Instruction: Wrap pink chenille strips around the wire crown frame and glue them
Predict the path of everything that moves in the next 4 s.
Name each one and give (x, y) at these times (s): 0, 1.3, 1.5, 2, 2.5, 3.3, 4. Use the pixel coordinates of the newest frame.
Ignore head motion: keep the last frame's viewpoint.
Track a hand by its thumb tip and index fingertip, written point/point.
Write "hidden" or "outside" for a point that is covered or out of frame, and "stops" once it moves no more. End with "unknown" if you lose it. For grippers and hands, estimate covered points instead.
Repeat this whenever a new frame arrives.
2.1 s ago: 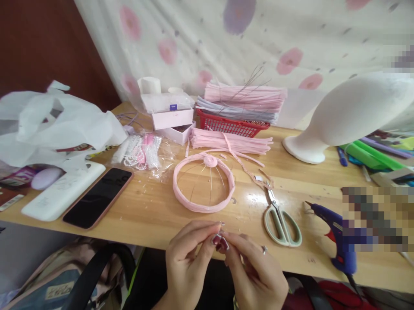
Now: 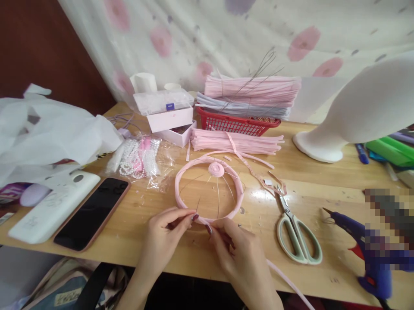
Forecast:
pink wire crown frame: (209, 189) (215, 191) (215, 191) (215, 190) (220, 197) (217, 201) (210, 207)
pink chenille strip: (269, 264) (284, 263) (285, 263) (290, 260) (281, 261) (241, 236) (231, 242)
left hand: (192, 215)/(196, 215) (206, 222)/(209, 223) (204, 220)/(210, 222) (201, 219)/(208, 226) (201, 220)/(200, 228) (192, 228)/(190, 230) (184, 210)/(175, 217)
right hand: (212, 228)/(207, 234) (228, 231)/(220, 231) (230, 230)/(221, 232) (230, 232)/(221, 232) (220, 245)/(217, 251) (269, 228)/(253, 228) (257, 236)/(244, 233)

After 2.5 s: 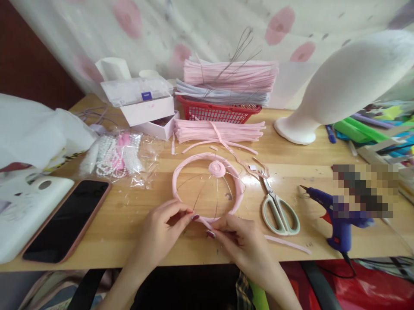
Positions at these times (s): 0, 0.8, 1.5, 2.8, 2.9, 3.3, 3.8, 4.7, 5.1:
pink wire crown frame: (208, 187) (205, 192) (199, 198) (210, 186) (210, 186) (207, 186) (206, 186) (211, 182) (214, 183)
pink chenille strip: (265, 237) (230, 221) (221, 228) (218, 218) (217, 218) (215, 219) (213, 218) (216, 212) (219, 214)
left hand: (190, 211)/(190, 219) (182, 220)/(180, 222) (172, 204)/(163, 212) (191, 211)/(195, 202) (189, 211)/(195, 201) (179, 212)/(188, 198) (178, 203)/(183, 192) (181, 185)/(187, 187) (181, 181)/(187, 172)
right hand: (210, 232)/(208, 238) (255, 209)/(241, 212) (244, 219)/(232, 217) (236, 207)/(228, 212) (236, 208)/(229, 212) (238, 206)/(231, 212) (237, 207)/(232, 211) (247, 198)/(239, 181) (245, 197)/(239, 197)

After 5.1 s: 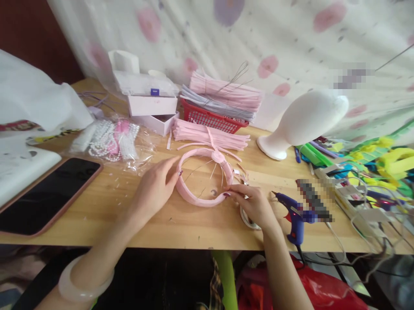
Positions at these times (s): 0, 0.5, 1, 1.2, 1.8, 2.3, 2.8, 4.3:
pink wire crown frame: (204, 177) (204, 183) (211, 188) (211, 186) (214, 186) (215, 188) (214, 185) (219, 188)
pink chenille strip: (204, 204) (205, 207) (212, 213) (220, 211) (223, 211) (225, 210) (221, 208) (209, 211)
left hand: (175, 171)/(181, 163) (194, 212)/(204, 201) (208, 216)/(219, 207) (211, 211)/(219, 209) (218, 210)/(220, 210) (211, 210)/(213, 214) (213, 207)/(218, 211) (180, 196)/(193, 181)
right hand: (228, 192)/(223, 193) (217, 201)/(212, 204) (215, 210)/(207, 213) (226, 209)/(215, 204) (230, 206)/(219, 206) (242, 205)/(236, 208) (226, 205)/(216, 205) (234, 199)/(229, 207)

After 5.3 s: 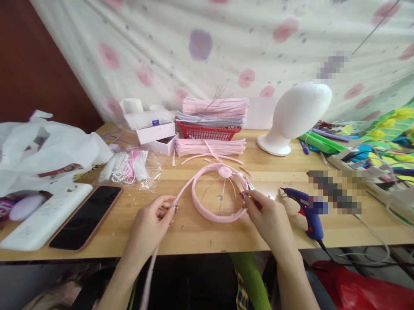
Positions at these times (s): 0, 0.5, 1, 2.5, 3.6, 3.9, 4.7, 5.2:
pink wire crown frame: (220, 192) (223, 168) stops
pink chenille strip: (162, 232) (162, 223) (173, 217) (212, 190) (204, 212) (203, 213) (204, 220) (199, 220)
left hand: (175, 207)/(176, 201) (170, 216)/(173, 212) (191, 183)/(190, 186) (212, 194)/(211, 199) (211, 195)/(209, 204) (210, 195)/(208, 205) (214, 194)/(215, 210) (205, 195)/(212, 203)

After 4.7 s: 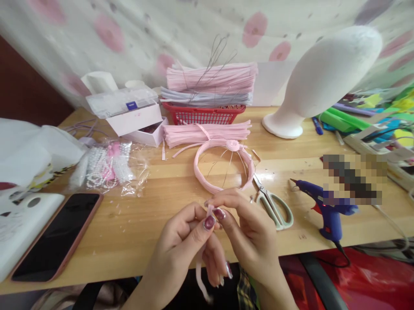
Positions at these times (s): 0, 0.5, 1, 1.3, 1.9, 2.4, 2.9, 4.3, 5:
pink chenille strip: (200, 257) (192, 254) (178, 255) (181, 254) (173, 233) (209, 143) (136, 211) (136, 248) (133, 255)
blue hot glue gun: (325, 203) (325, 203) (325, 203) (325, 203) (325, 203) (337, 214) (346, 222) (260, 240) (261, 240)
left hand: (213, 215)/(215, 233) (200, 211)/(210, 227) (194, 211)/(201, 226) (198, 214)/(204, 228) (183, 171)/(171, 178) (207, 147)/(196, 158) (191, 181)/(188, 185) (193, 219)/(198, 231) (187, 228)/(190, 226)
right hand: (217, 210)/(208, 208) (216, 206)/(205, 206) (219, 202)/(207, 195) (217, 205)/(202, 205) unknown

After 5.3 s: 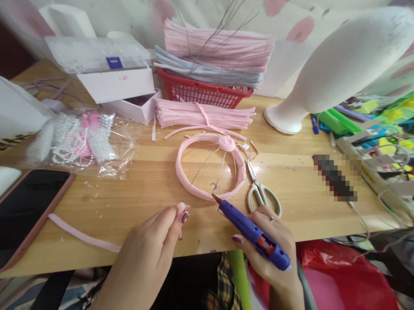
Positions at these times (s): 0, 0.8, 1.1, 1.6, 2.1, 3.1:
pink chenille strip: (110, 246) (171, 257) (201, 263) (231, 226) (247, 225) (250, 214)
blue hot glue gun: (254, 234) (324, 188) (316, 188) stops
right hand: (233, 230)/(243, 234) (305, 185)/(306, 191) (345, 211)/(369, 204) (238, 231)/(234, 235) (240, 219)/(232, 223) (234, 207)/(228, 214)

